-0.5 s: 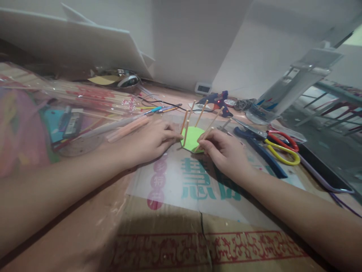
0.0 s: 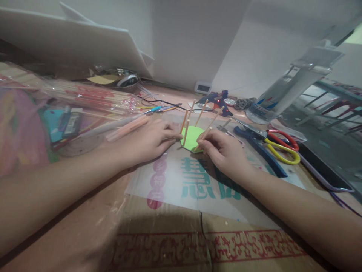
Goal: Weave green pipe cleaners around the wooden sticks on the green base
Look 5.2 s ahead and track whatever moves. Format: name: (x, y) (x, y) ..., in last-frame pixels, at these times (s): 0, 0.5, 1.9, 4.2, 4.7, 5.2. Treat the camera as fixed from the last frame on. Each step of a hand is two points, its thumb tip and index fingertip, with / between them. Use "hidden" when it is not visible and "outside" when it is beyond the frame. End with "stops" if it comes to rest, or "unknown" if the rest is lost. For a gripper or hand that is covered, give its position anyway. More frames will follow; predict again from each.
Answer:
left hand: (177, 140)/(184, 141) (177, 140)/(185, 140) (172, 138)/(182, 139) (189, 160)/(183, 159) (191, 156)/(186, 153) (186, 170)/(181, 174)

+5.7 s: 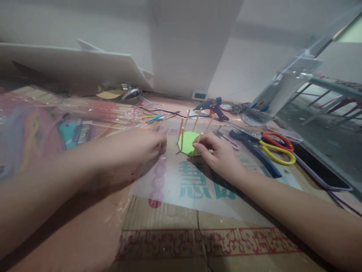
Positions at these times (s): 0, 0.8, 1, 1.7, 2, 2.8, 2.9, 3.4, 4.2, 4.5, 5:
left hand: (164, 152)/(161, 156) (176, 152)/(184, 150) stops

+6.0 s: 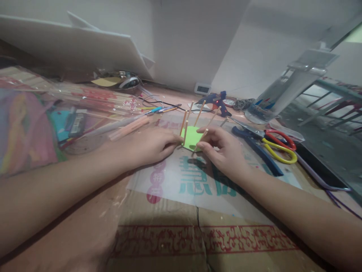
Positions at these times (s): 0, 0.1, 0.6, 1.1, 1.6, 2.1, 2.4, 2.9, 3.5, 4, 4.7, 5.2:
left hand: (176, 146)/(183, 146) (176, 146)/(183, 146) (176, 146)/(182, 145) (176, 145)/(183, 145) (179, 150)/(176, 149) (190, 148)/(190, 144) (184, 150)/(181, 152) (185, 185)/(189, 194) (177, 141)/(180, 142) stops
right hand: (196, 143)/(198, 135) (204, 141)/(209, 134) (195, 170)/(182, 155) (194, 170)/(187, 160) (209, 155)/(205, 147) (208, 156)/(203, 148) (208, 156)/(202, 149) (208, 156)/(203, 149) (209, 156)/(204, 149) (200, 146)/(198, 137) (196, 140)/(195, 145) (196, 142)/(194, 148)

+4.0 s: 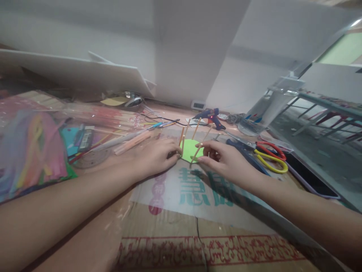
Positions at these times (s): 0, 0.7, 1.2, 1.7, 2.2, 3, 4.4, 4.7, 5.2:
right hand: (198, 158)/(195, 149) (194, 153)/(193, 158) (194, 155)/(192, 160) (193, 155)/(193, 159) (193, 157)/(195, 154) (193, 156)/(193, 157) (211, 171)/(216, 173) (213, 166)/(215, 167) (214, 168)/(204, 157)

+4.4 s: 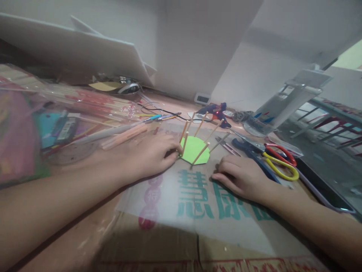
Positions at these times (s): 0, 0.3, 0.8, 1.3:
right hand: (216, 176)/(221, 177) (218, 169)/(220, 170) (218, 171)/(208, 158) (217, 171)/(205, 160)

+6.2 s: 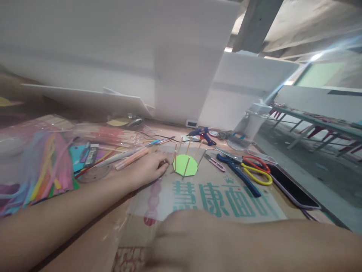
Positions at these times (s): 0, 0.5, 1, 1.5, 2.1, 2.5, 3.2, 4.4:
left hand: (166, 165)/(170, 167) (165, 164)/(169, 167) (170, 170)/(175, 170) (171, 169)/(175, 170) (171, 169)/(176, 169) (175, 168)/(177, 169) (177, 167)/(177, 170) (176, 167)/(171, 160)
right hand: outside/(167, 263) (197, 178)/(193, 178) (196, 176)/(192, 175) (186, 171)/(186, 167) (186, 170)/(185, 170) (186, 170)/(185, 172) (186, 170)/(185, 173) (205, 159)/(210, 160)

